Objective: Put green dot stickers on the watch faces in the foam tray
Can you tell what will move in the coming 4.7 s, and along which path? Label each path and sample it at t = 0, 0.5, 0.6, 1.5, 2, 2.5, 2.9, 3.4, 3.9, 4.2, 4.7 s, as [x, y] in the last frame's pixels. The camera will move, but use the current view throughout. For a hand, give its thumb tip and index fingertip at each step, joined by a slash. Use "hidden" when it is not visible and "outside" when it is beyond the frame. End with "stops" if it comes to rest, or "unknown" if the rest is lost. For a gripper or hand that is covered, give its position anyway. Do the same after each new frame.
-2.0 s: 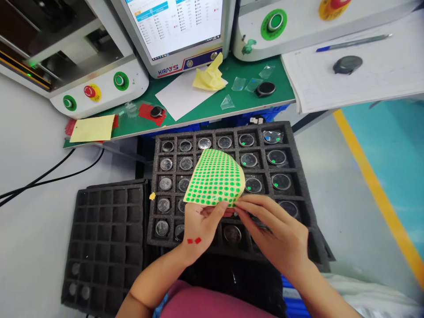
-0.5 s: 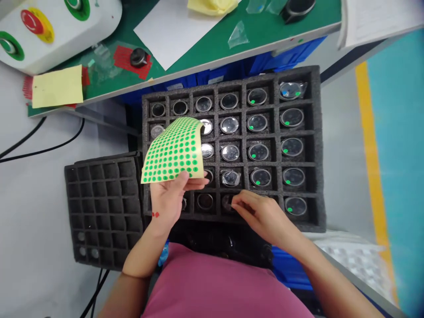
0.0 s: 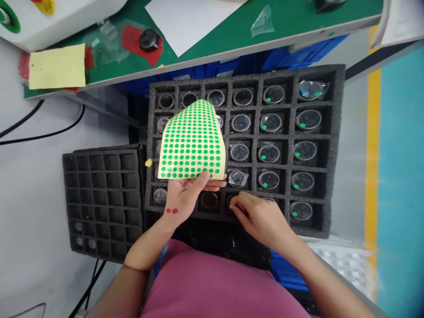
sheet of green dot stickers: [194, 145] [204, 154] [204, 154] [182, 145] [186, 146] [193, 150] [192, 150] [179, 145] [190, 149] [195, 150] [191, 148]
left hand: [216, 170]/[217, 174] [228, 179]/[225, 181] [227, 179]/[228, 181] [198, 165]/[204, 170] [204, 169]/[216, 182] [206, 174]/[221, 172] [202, 174]/[219, 171] [186, 165]/[209, 176] [201, 174]/[221, 173] [205, 174]/[223, 174] [197, 171]/[219, 175]
right hand: [234, 203]/[233, 209] [234, 188]/[229, 185] [231, 185]/[224, 183] [236, 182]/[236, 188] [232, 179]/[235, 177] [220, 183]/[215, 183] [228, 181]/[223, 180] [232, 156]/[236, 162] [218, 177]/[215, 176] [216, 182]/[211, 182] [227, 176]/[220, 177]

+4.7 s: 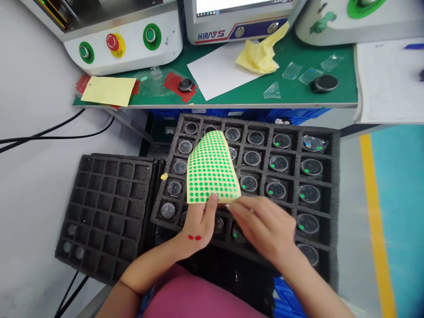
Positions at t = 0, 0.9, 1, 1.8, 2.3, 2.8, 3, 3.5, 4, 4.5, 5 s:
sheet of green dot stickers: [212, 170] [208, 165] [210, 164] [220, 177] [193, 161] [193, 159] [199, 162] [209, 174] [211, 177] [189, 170] [202, 170]
left hand: [217, 190]/[233, 198] [215, 182]/[222, 202] [217, 182]/[224, 199] [235, 206]/[237, 218] [194, 181]/[208, 202] [188, 181]/[203, 190] [190, 179]/[215, 196] [212, 201]/[228, 212] [213, 199]/[226, 210] [181, 182]/[187, 190] [186, 182]/[202, 194]
right hand: [242, 200]/[235, 200] [254, 160]/[257, 163] [251, 177]/[248, 177] [237, 218]/[231, 207] [262, 149]/[263, 154] [255, 139]/[256, 141] [255, 140]/[263, 139] [222, 202]/[218, 203] [228, 210]/[220, 211] [217, 226]/[217, 234] [219, 225]/[220, 232]

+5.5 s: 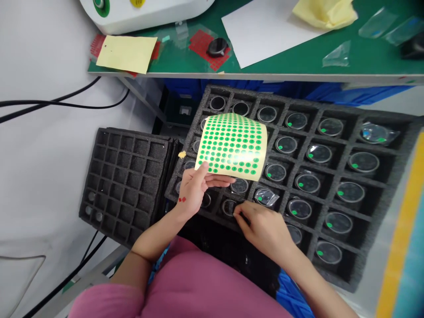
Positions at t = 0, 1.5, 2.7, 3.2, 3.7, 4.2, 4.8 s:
sheet of green dot stickers: [233, 147] [242, 153] [244, 158] [263, 201] [272, 192] [273, 193] [173, 139]
left hand: [213, 157]/[224, 177] [234, 183]/[230, 213] [247, 192]/[230, 212] [262, 211]/[260, 207] [266, 212]/[277, 211] [263, 214]/[274, 213] [164, 147]/[160, 147]
right hand: [238, 211]/[237, 216] [242, 192]/[239, 186] [256, 197]/[255, 194] [284, 194]/[294, 190] [274, 207]/[275, 213] [275, 213]/[278, 217] [243, 187]/[242, 194]

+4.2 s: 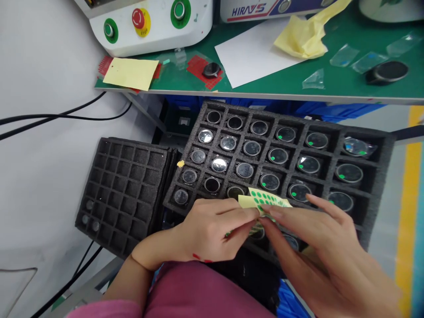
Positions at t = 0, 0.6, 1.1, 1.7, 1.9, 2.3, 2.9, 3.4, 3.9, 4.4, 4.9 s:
sheet of green dot stickers: [262, 201] [172, 151] [201, 167] [238, 182] [239, 182] [242, 186] [239, 202] [184, 146] [191, 146] [213, 159] [265, 161]
left hand: [253, 222]/[264, 221] [164, 158]/[160, 158] [201, 176]/[200, 172] [238, 209]/[246, 204] [237, 210]/[246, 207] [232, 206]/[250, 207] [230, 219]/[237, 224] [162, 153]/[160, 157] [179, 146]/[181, 146] [207, 160]/[209, 161] [247, 187]/[254, 188]
right hand: [265, 221]/[266, 224] [239, 196]/[238, 203] [233, 192]/[234, 192] [245, 200]/[242, 200] [246, 203]/[243, 206] [255, 204]/[246, 208] [251, 231]/[234, 228] [258, 159]/[256, 166] [238, 167]/[238, 174] [237, 164]/[244, 163] [257, 175]/[253, 173]

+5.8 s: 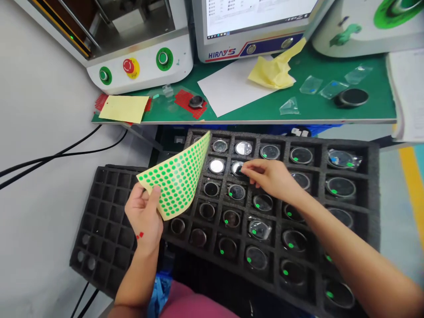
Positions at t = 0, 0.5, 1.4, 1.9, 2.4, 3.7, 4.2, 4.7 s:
sheet of green dot stickers: [176, 178] [192, 188] [230, 188] [226, 191] [241, 237] [202, 201] [229, 208] [220, 213]
left hand: [161, 184]/[157, 181] [186, 186]/[183, 182] [224, 219]/[235, 206] [216, 209]/[221, 206] [224, 254]/[236, 264] [195, 197]/[193, 189] [253, 229]/[268, 235] unknown
right hand: [244, 169]/[244, 175] [238, 168]/[241, 168] [232, 210]/[228, 216] [245, 188]/[242, 192] [251, 154]/[253, 157] [267, 210]/[257, 219] [270, 224]/[278, 205] [261, 240]/[255, 236]

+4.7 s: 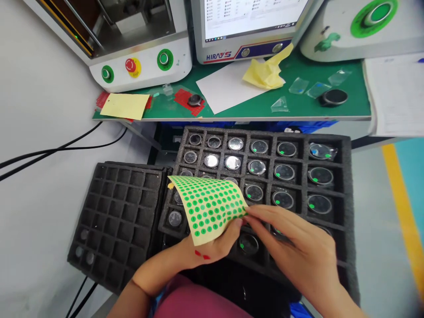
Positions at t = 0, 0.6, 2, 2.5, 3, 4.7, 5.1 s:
sheet of green dot stickers: [216, 198] [209, 204] [150, 188] [180, 189] [190, 203] hidden [165, 185]
right hand: [252, 218]/[246, 215] [244, 213]/[238, 213] [192, 225]/[195, 228] [203, 207]/[196, 204] [213, 210]/[207, 207] [205, 203]/[199, 203] [213, 188]/[211, 190]

